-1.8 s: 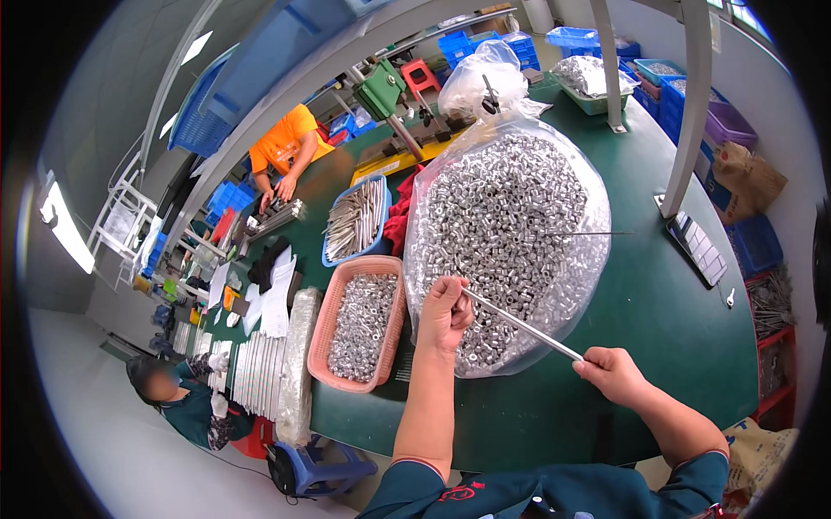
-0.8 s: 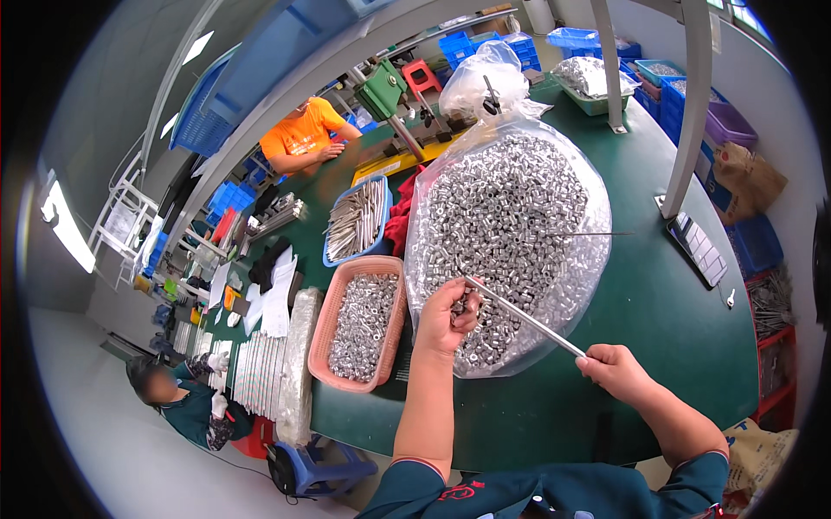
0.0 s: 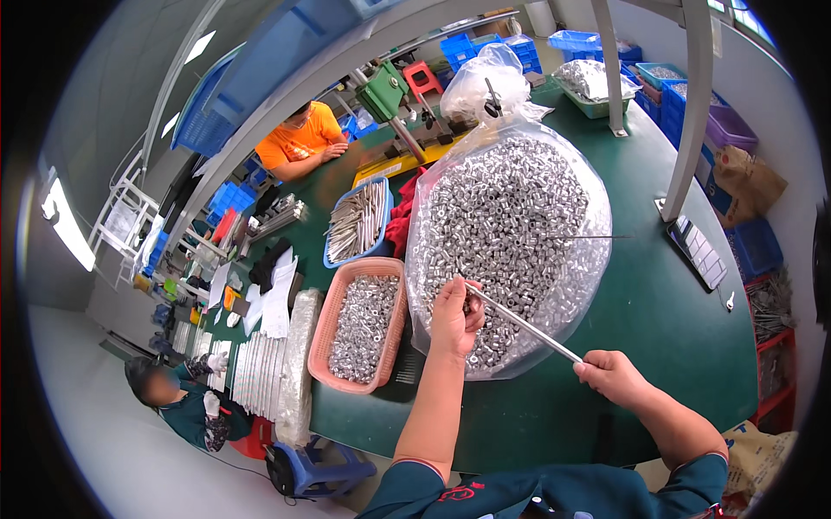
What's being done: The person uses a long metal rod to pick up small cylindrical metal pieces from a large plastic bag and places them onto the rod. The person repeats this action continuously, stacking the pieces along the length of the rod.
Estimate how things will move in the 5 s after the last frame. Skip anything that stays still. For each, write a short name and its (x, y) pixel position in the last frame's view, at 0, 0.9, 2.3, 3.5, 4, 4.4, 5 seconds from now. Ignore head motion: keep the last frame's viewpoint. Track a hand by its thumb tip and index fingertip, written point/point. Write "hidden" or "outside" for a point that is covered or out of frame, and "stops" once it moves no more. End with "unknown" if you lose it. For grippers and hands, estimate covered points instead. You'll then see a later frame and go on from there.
handful of small metal pieces: (469, 302) (456, 310) (469, 304) (453, 303) stops
left hand: (459, 279)/(478, 287) (454, 285)/(458, 293) (466, 292)/(471, 286) (438, 280)/(453, 291) (446, 281)/(456, 296) (442, 279)/(456, 291) (448, 281)/(459, 278)

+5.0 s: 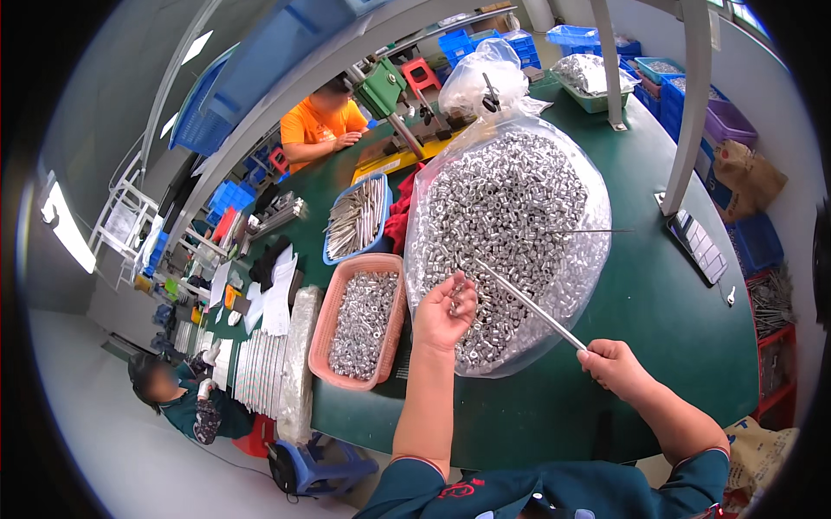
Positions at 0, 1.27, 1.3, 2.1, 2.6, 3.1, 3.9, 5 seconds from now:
long metal rod: (534, 306) (527, 324) (527, 323) (524, 322) (525, 326) (525, 326) (525, 318) (520, 329)
left hand: (449, 276)/(459, 273) (463, 283)/(470, 270) (465, 282)/(474, 270) (450, 276)/(460, 280) (459, 280)/(457, 293) (457, 278)/(463, 285) (440, 272)/(460, 272) (452, 289)/(444, 267)
right hand: (581, 355)/(587, 371) (576, 364)/(584, 378) (576, 364)/(584, 378) (577, 364)/(585, 378) (576, 366)/(587, 378) (577, 364)/(593, 374) (576, 363)/(585, 381) (573, 371)/(582, 387)

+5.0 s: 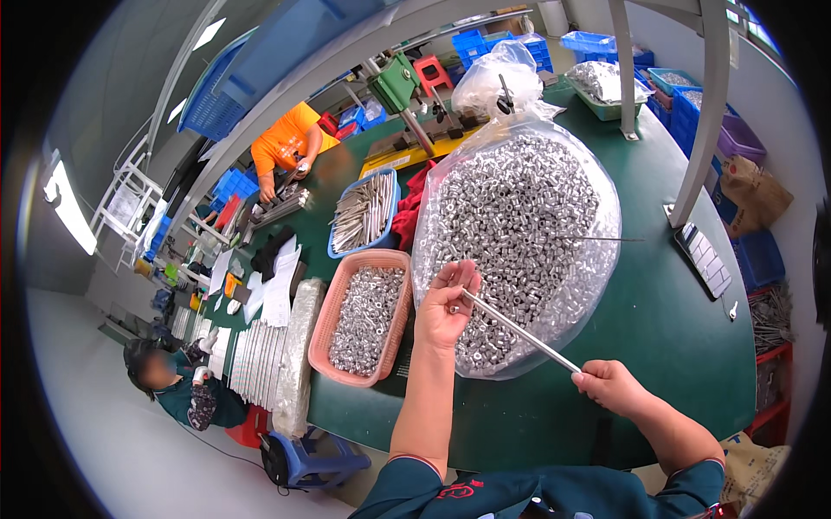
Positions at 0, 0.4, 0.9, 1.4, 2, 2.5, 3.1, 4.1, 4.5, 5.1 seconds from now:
long metal rod: (523, 333) (523, 333) (541, 319) (530, 327) (536, 329) (536, 325) (523, 343) (525, 344) (517, 338) (520, 323)
handful of small metal pieces: (454, 306) (456, 305) (487, 305) (476, 304) (477, 308) (472, 308) hidden hidden hidden hidden
left hand: (457, 290)/(450, 267) (460, 287)/(450, 268) (480, 273)/(490, 265) (449, 271)/(472, 259) (467, 275)/(477, 260) (433, 272)/(469, 258) (424, 281)/(456, 255) (445, 278)/(483, 252) (410, 272)/(454, 246) (453, 281)/(474, 273)
right hand: (575, 377)/(583, 393) (574, 375)/(582, 390) (583, 362)/(592, 378) (581, 371)/(590, 385) (584, 371)/(594, 386) (585, 371)/(594, 385) (578, 385)/(585, 397) (575, 389)/(580, 401) (570, 387)/(575, 398) (571, 377)/(574, 389)

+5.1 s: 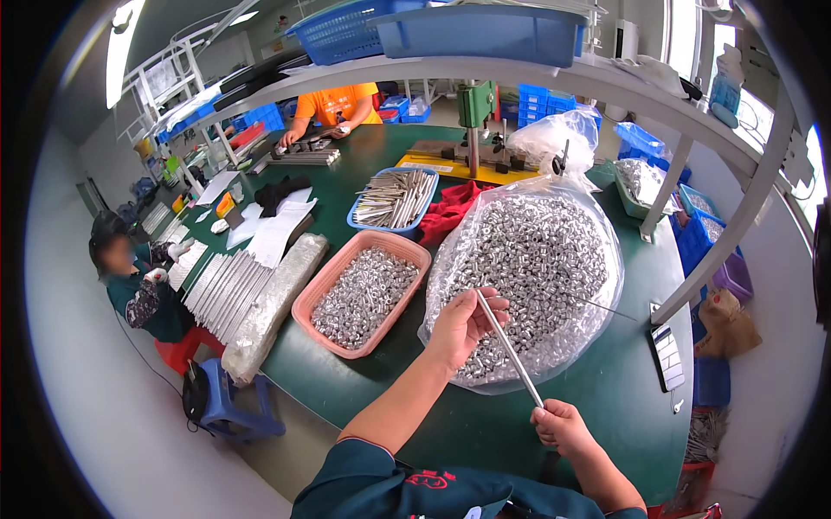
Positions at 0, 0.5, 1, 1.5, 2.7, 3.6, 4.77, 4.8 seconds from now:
long metal rod: (510, 350) (402, 314) (415, 343) (540, 327) (542, 340) (521, 354) stops
handful of small metal pieces: hidden hidden hidden hidden (496, 316) (470, 305) (469, 315) (469, 314)
left hand: (473, 293)/(492, 294) (443, 354)/(458, 329) (366, 332)/(371, 317) (392, 319)/(398, 306) (496, 325)/(512, 318) (471, 283)/(481, 288) (478, 293)/(486, 298) (479, 294)/(487, 299)
right hand: (538, 411)/(536, 422) (451, 358)/(451, 359) (468, 370)/(477, 373) (565, 391)/(565, 404) (557, 398)/(557, 415) (552, 405)/(550, 418) stops

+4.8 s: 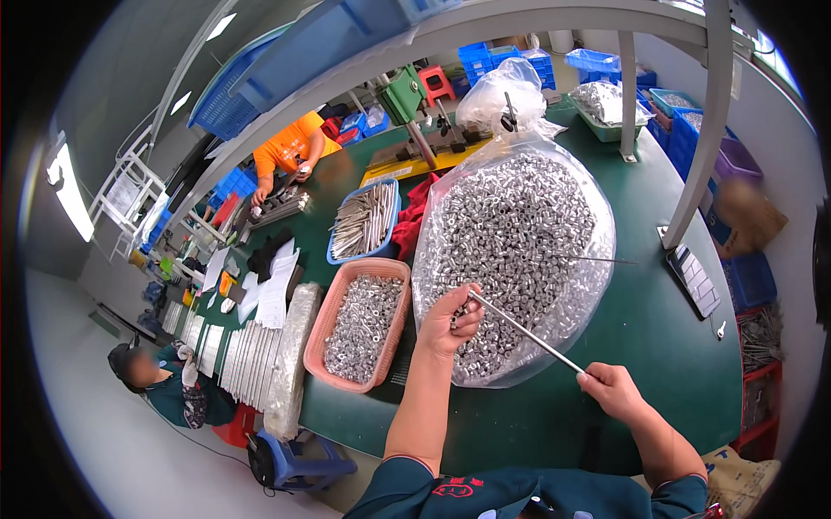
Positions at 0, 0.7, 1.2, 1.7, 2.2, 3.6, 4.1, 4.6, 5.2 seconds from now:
handful of small metal pieces: (460, 314) (462, 311) (460, 314) (472, 309) (463, 305) (463, 320) (469, 311) (465, 313) (476, 308)
left hand: (463, 290)/(473, 292) (464, 290)/(479, 286) (465, 291)/(480, 288) (464, 284)/(488, 290) (461, 287)/(472, 280) (468, 289)/(482, 302) (459, 284)/(480, 290) (456, 286)/(474, 293) (464, 284)/(491, 287)
right hand: (580, 377)/(586, 386) (582, 376)/(586, 386) (579, 378)/(587, 387) (583, 373)/(590, 385) (582, 376)/(586, 389) (581, 379)/(590, 384) (578, 381)/(585, 392) (575, 387)/(580, 405) (580, 377)/(583, 394)

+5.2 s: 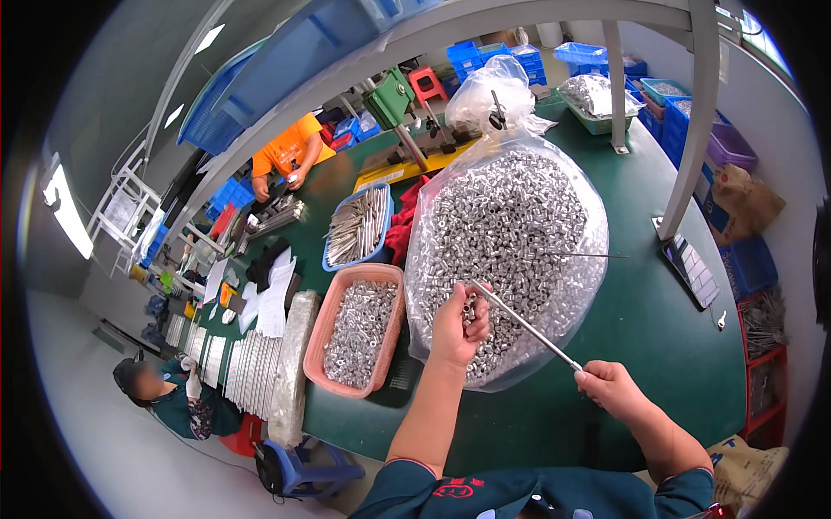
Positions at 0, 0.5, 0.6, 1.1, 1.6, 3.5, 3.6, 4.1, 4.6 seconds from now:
long metal rod: (528, 328) (526, 335) (529, 337) (520, 338) (521, 345) (534, 324) (534, 324) (525, 333) (520, 342)
handful of small metal pieces: (470, 309) (462, 315) (461, 316) (456, 316) (457, 319) (476, 315) (473, 314) (452, 315) (457, 320)
left hand: (457, 286)/(485, 288) (461, 289)/(473, 290) (466, 289)/(472, 291) (456, 289)/(469, 293) (458, 290)/(465, 300) (474, 290)/(496, 300) (471, 291)/(490, 297) (445, 287)/(461, 292) (456, 291)/(473, 298)

